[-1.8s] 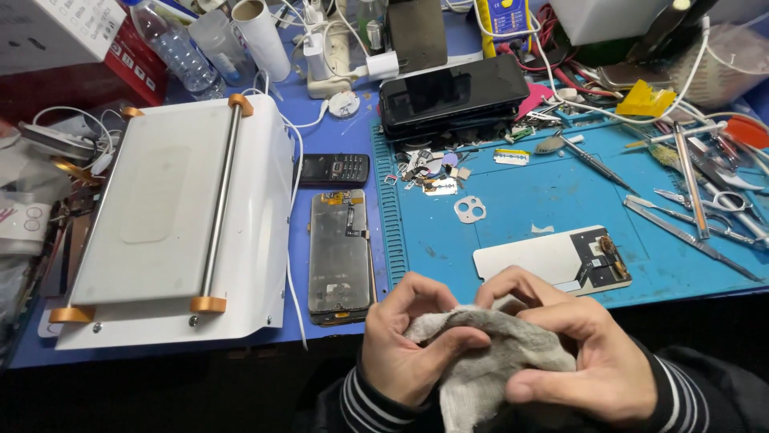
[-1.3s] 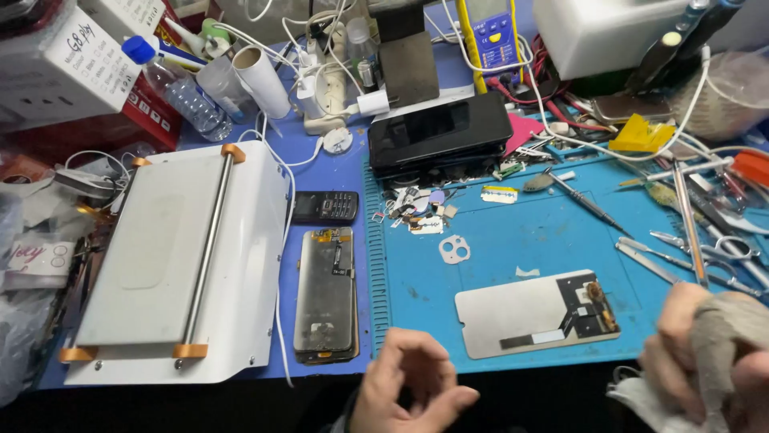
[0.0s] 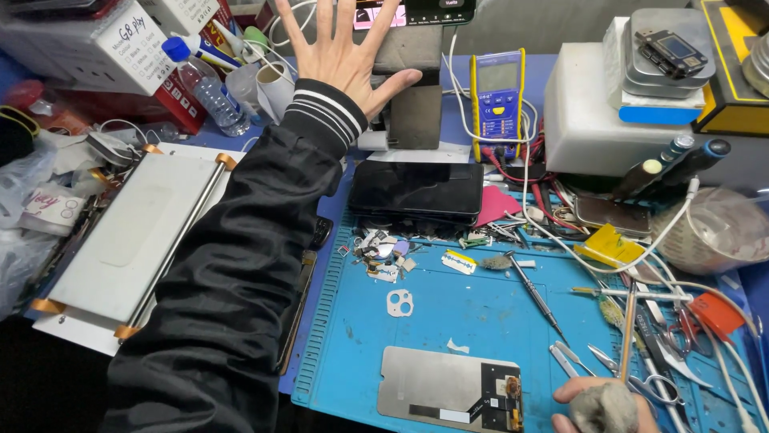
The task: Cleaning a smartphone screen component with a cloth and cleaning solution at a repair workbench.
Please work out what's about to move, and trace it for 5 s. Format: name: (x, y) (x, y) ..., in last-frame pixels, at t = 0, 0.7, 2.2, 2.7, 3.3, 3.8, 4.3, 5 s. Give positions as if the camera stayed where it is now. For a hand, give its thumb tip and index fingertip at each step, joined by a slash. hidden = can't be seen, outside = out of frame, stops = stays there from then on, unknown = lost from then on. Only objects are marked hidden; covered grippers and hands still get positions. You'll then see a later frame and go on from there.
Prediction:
left hand: (415, 73)/outside (413, 72)/outside (374, 297)/(354, 226) (421, 87)/(382, 13) (432, 75)/(397, 11) (430, 81)/(391, 17) (419, 81)/(383, 19) (428, 76)/(391, 17)
right hand: (556, 409)/(572, 393) (557, 400)/(572, 388) (571, 386)/(582, 382) (575, 390)/(587, 374) stops

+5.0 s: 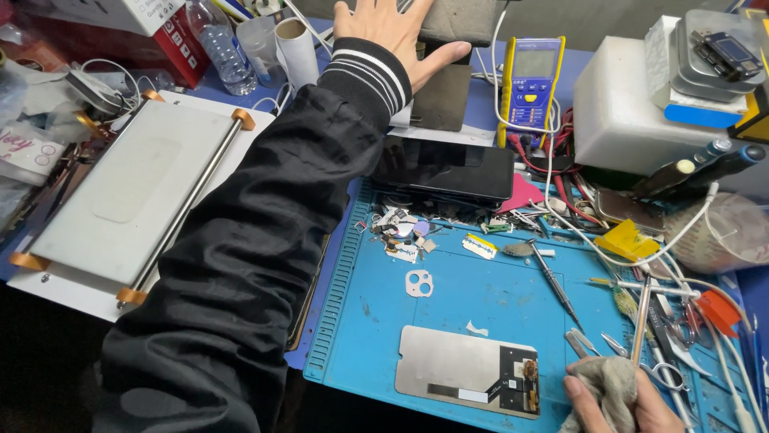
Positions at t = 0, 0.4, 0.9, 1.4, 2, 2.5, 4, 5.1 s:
gray cleaning cloth: (604, 387) (607, 387) (607, 387) (608, 387) (607, 389) (608, 395) (515, 378) (504, 364)
silver-backed phone screen with black flex cable: (467, 370) (467, 370) (467, 370) (467, 370) (467, 370) (467, 370) (490, 382) (482, 381)
left hand: (462, 49)/outside (453, 55)/outside (437, 56)/outside (433, 50)/outside (432, 56)/outside (523, 133)/(473, 77) (494, 423)/(505, 408) (493, 421)/(502, 406)
right hand: (572, 378)/(584, 365) (574, 378)/(585, 363) (576, 377)/(587, 362) (575, 379)/(588, 364) (576, 380)/(588, 364) (580, 377)/(591, 364) (535, 410)/(521, 385) (535, 401)/(514, 378)

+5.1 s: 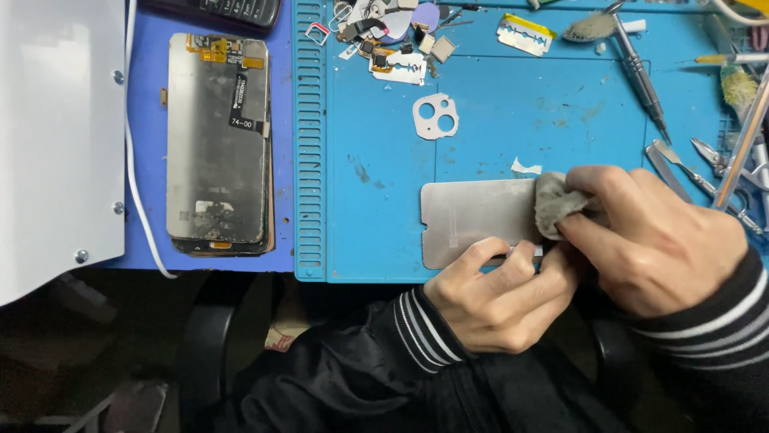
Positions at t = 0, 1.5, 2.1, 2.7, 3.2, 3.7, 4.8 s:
gray cleaning cloth: (556, 204) (556, 230) (536, 215) (506, 211) (512, 222) (544, 227) (527, 230)
silver-backed phone screen with black flex cable: (512, 220) (516, 220) (506, 218) (483, 220) (487, 221) (512, 219) (506, 216)
left hand: (551, 286)/(563, 265) (546, 294)/(554, 278) (545, 295)/(556, 279) (541, 296)/(553, 280) (548, 305)/(551, 287) (537, 296)/(560, 275) (539, 293)/(565, 278)
right hand: (602, 247)/(572, 221) (592, 252)/(561, 231) (577, 240)/(547, 222) (568, 233)/(537, 218) (570, 237)/(540, 223) (575, 254)/(538, 229) (564, 256)/(525, 226)

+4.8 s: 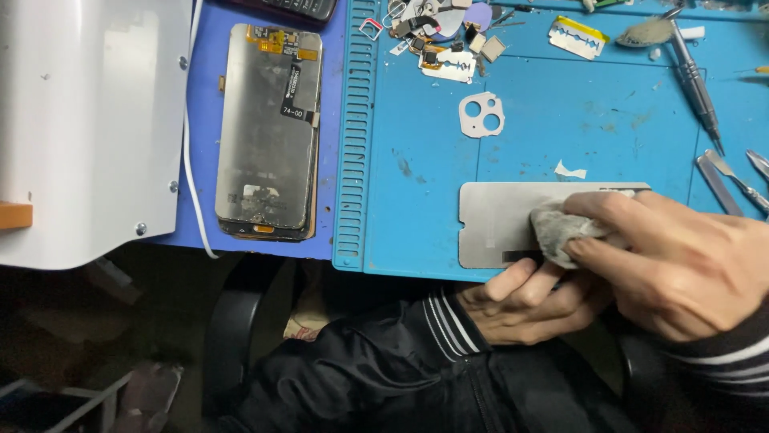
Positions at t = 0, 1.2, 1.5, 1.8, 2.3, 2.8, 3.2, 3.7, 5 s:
gray cleaning cloth: (561, 232) (535, 233) (554, 234) (564, 240) (540, 233) (525, 222) (581, 214) (506, 222) (633, 182)
silver-backed phone screen with black flex cable: (535, 220) (533, 207) (537, 211) (540, 212) (529, 209) (500, 221) (532, 219) (538, 202) (535, 211)
left hand: (568, 298)/(597, 284) (565, 307)/(588, 291) (568, 309)/(592, 286) (569, 303)/(596, 282) (560, 306)/(586, 291) (565, 311)/(589, 291) (618, 279)/(625, 282) (569, 309)/(575, 304) unknown
right hand: (599, 260)/(560, 228) (583, 268)/(555, 231) (597, 274)/(558, 231) (608, 273)/(572, 238) (589, 274)/(573, 249) (585, 261)/(567, 230) (566, 252)/(553, 228) (574, 249)/(550, 223) (644, 193)/(640, 160)

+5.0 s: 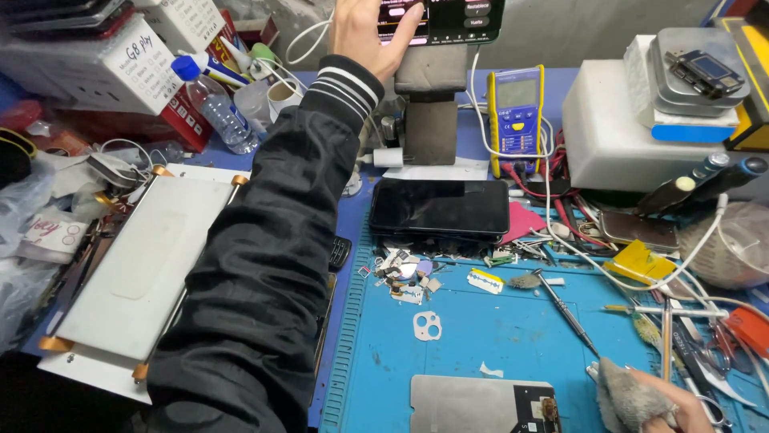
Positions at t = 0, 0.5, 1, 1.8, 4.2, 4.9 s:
gray cleaning cloth: (630, 399) (634, 401) (636, 391) (621, 393) (623, 392) outside
right hand: (645, 413)/(628, 376) (644, 409)/(630, 376) (615, 405)/(626, 370) (597, 401)/(606, 377) (604, 396)/(615, 376) outside

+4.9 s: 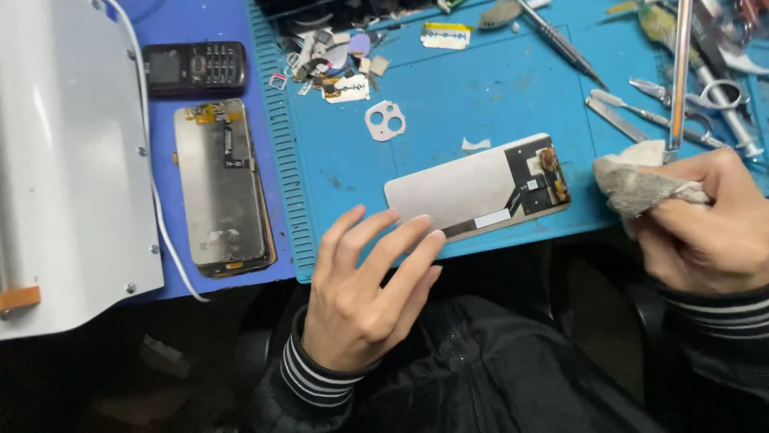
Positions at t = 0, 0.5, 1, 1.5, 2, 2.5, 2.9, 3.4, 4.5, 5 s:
gray cleaning cloth: (639, 183) (620, 216) (664, 255) (579, 251) (583, 241) (580, 211) (584, 213) (584, 215) (561, 239) (542, 234)
silver-backed phone screen with black flex cable: (477, 192) (492, 191) (483, 192) (487, 194) (481, 192) (465, 208) (464, 204) (465, 205) (468, 202) (465, 194)
left hand: (433, 272)/(437, 233) (465, 255)/(454, 221) (459, 258)/(451, 235) (471, 264)/(455, 243) (479, 257)/(462, 213) (469, 262)/(437, 249) (443, 260)/(442, 232) (427, 265)/(435, 233) (424, 255)/(427, 238) (442, 247)/(462, 218)
right hand: (641, 200)/(623, 174) (617, 251)/(616, 230) (655, 290)/(647, 266) (569, 284)/(575, 254) (577, 271)/(587, 250) (588, 226)/(582, 213) (583, 242)/(585, 221) (574, 248)/(578, 227) (550, 264)/(561, 248) (532, 259)/(531, 238)

